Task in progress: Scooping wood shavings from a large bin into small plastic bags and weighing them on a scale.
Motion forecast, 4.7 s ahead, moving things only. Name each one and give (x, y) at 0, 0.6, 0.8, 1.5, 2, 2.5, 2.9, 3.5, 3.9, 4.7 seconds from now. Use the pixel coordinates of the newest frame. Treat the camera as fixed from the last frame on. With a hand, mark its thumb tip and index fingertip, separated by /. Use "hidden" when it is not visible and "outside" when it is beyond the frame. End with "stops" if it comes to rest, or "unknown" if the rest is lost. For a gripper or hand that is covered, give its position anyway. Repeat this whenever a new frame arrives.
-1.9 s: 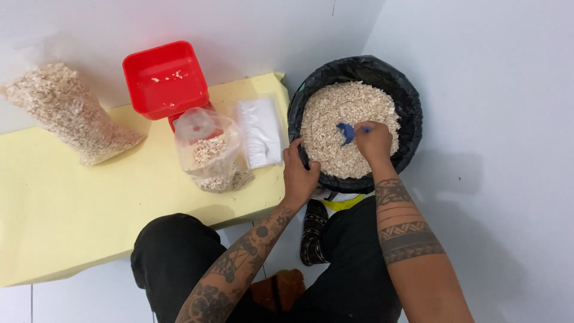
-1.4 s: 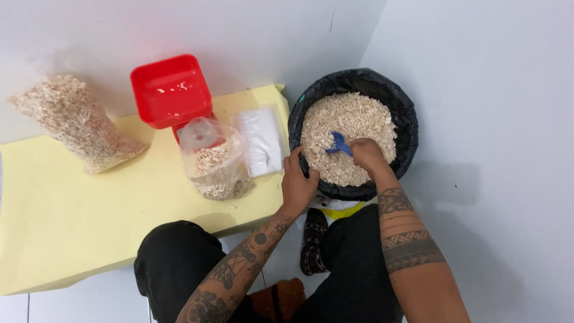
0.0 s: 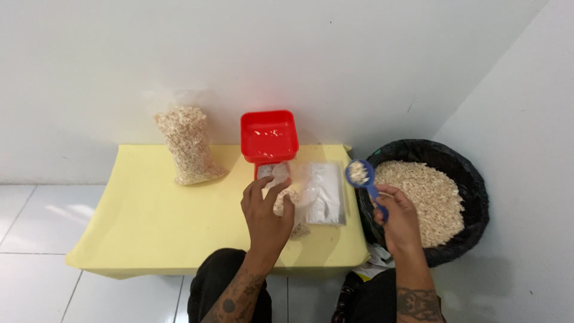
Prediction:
blue plastic scoop: (363, 179) (295, 195) stops
small partly filled bag of shavings: (286, 203) (290, 215) stops
left hand: (286, 197)/(289, 185) (276, 220)/(275, 188) (277, 219)/(277, 187) (286, 218)/(282, 181) (285, 209)/(281, 181) (278, 214)/(275, 181) (277, 215)/(276, 182) (277, 218)/(276, 183) stops
right hand: (381, 199)/(376, 188) (316, 200)/(309, 198) (310, 196)/(306, 192) (302, 200)/(300, 194) stops

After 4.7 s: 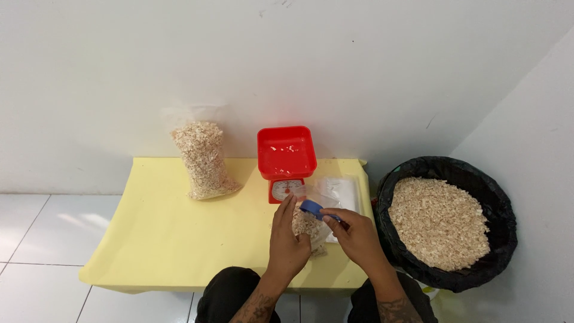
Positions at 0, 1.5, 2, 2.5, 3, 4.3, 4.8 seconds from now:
blue plastic scoop: (315, 209) (316, 208) (316, 209) (317, 209) (316, 208) (318, 203) (365, 188)
left hand: (299, 237)/(295, 199) (299, 236)/(293, 197) (301, 236)/(293, 197) (300, 237)/(294, 198) (303, 233)/(294, 198) (310, 230)/(302, 204) (341, 256)/(339, 236)
right hand: (325, 221)/(322, 214) (327, 218)/(324, 210) (328, 219)/(325, 211) (328, 219)/(325, 211) (327, 218)/(324, 211) (331, 215)/(327, 206) (401, 196)/(395, 191)

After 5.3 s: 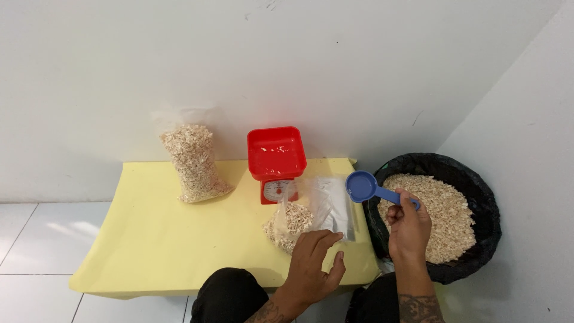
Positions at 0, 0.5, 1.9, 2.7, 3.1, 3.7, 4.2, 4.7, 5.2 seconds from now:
blue plastic scoop: (369, 188) (366, 190) (392, 189) (405, 223) (421, 219) (407, 227) (406, 226) (403, 227) (411, 223)
left hand: (341, 256)/(341, 235) (339, 254)/(340, 232) (346, 255)/(348, 238) (400, 241)/(393, 220) (387, 237)/(378, 215) (386, 242)/(377, 220) stops
right hand: (406, 197)/(400, 191) (403, 197)/(397, 191) (426, 196)/(419, 193) (418, 238)/(411, 230) (429, 236)/(429, 225) (417, 238)/(414, 232) (413, 234)/(413, 233) (412, 239)/(409, 231) (428, 228)/(417, 226)

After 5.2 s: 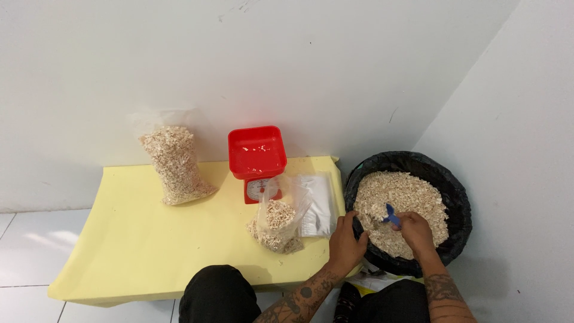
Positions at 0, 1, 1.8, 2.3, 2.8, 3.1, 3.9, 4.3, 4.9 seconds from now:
blue plastic scoop: (390, 215) (393, 205) (392, 191) (366, 185) (335, 187) (301, 200) (284, 200) (282, 204) (280, 203)
left hand: (366, 233)/(357, 213) (366, 229)/(356, 211) (320, 227)/(318, 214) (273, 202)/(272, 193) (274, 216)/(277, 196) (276, 226)/(273, 193) (280, 225)/(275, 191) stops
right hand: (406, 220)/(396, 218) (409, 218)/(408, 209) (408, 210)/(403, 202) (384, 209)/(378, 196) (352, 211)/(348, 197) (323, 218)/(315, 206) (291, 211)/(291, 192) (292, 208)/(290, 201) (285, 212)/(283, 204)

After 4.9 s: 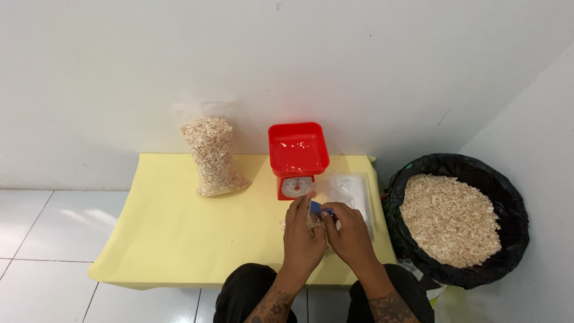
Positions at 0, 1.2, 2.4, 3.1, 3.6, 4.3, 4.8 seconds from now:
blue plastic scoop: (318, 208) (329, 204) (459, 202) (420, 200) (419, 218) (442, 207) (435, 192)
left hand: (317, 228)/(313, 195) (321, 228)/(314, 200) (378, 291)/(387, 279) (409, 232)/(397, 208) (402, 234)/(391, 212) (400, 240)/(392, 215) (393, 247)/(398, 229)
right hand: (324, 217)/(322, 209) (346, 205)/(344, 197) (498, 203)/(492, 201) (429, 221)/(421, 210) (431, 217)/(434, 221) (463, 217)/(453, 216) (458, 204)/(451, 205)

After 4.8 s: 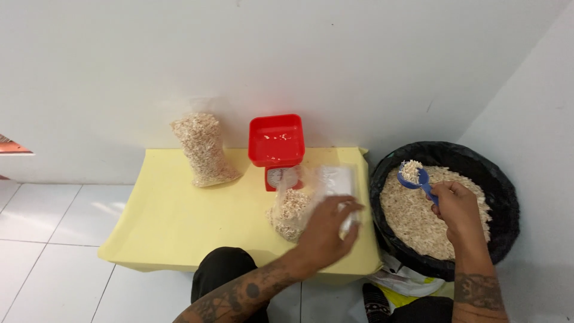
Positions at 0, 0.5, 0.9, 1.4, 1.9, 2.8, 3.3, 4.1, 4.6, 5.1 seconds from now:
blue plastic scoop: (416, 178) (335, 174) (302, 191) (285, 189) (281, 188) (279, 195) (279, 200) (282, 188) (285, 185) (365, 174)
small partly filled bag of shavings: (291, 208) (295, 206) (295, 214) (288, 210) (289, 210) (287, 214) (289, 215) (278, 203) (285, 207) (296, 196)
left hand: (356, 226)/(361, 208) (284, 208)/(291, 189) (280, 216)/(277, 179) (278, 224)/(275, 184) (276, 223)/(269, 185) (279, 225)/(269, 184) (281, 224)/(268, 184) (271, 215)/(254, 174) (277, 202)/(257, 177) (300, 199)/(292, 183)
right hand: (438, 188)/(431, 190) (354, 184)/(351, 179) (319, 196)/(319, 193) (299, 208)/(287, 193) (295, 202)/(288, 196) (287, 205)/(285, 194) (287, 207)/(287, 203) (292, 200)/(285, 195) (293, 189)/(294, 188) (388, 173)/(391, 172)

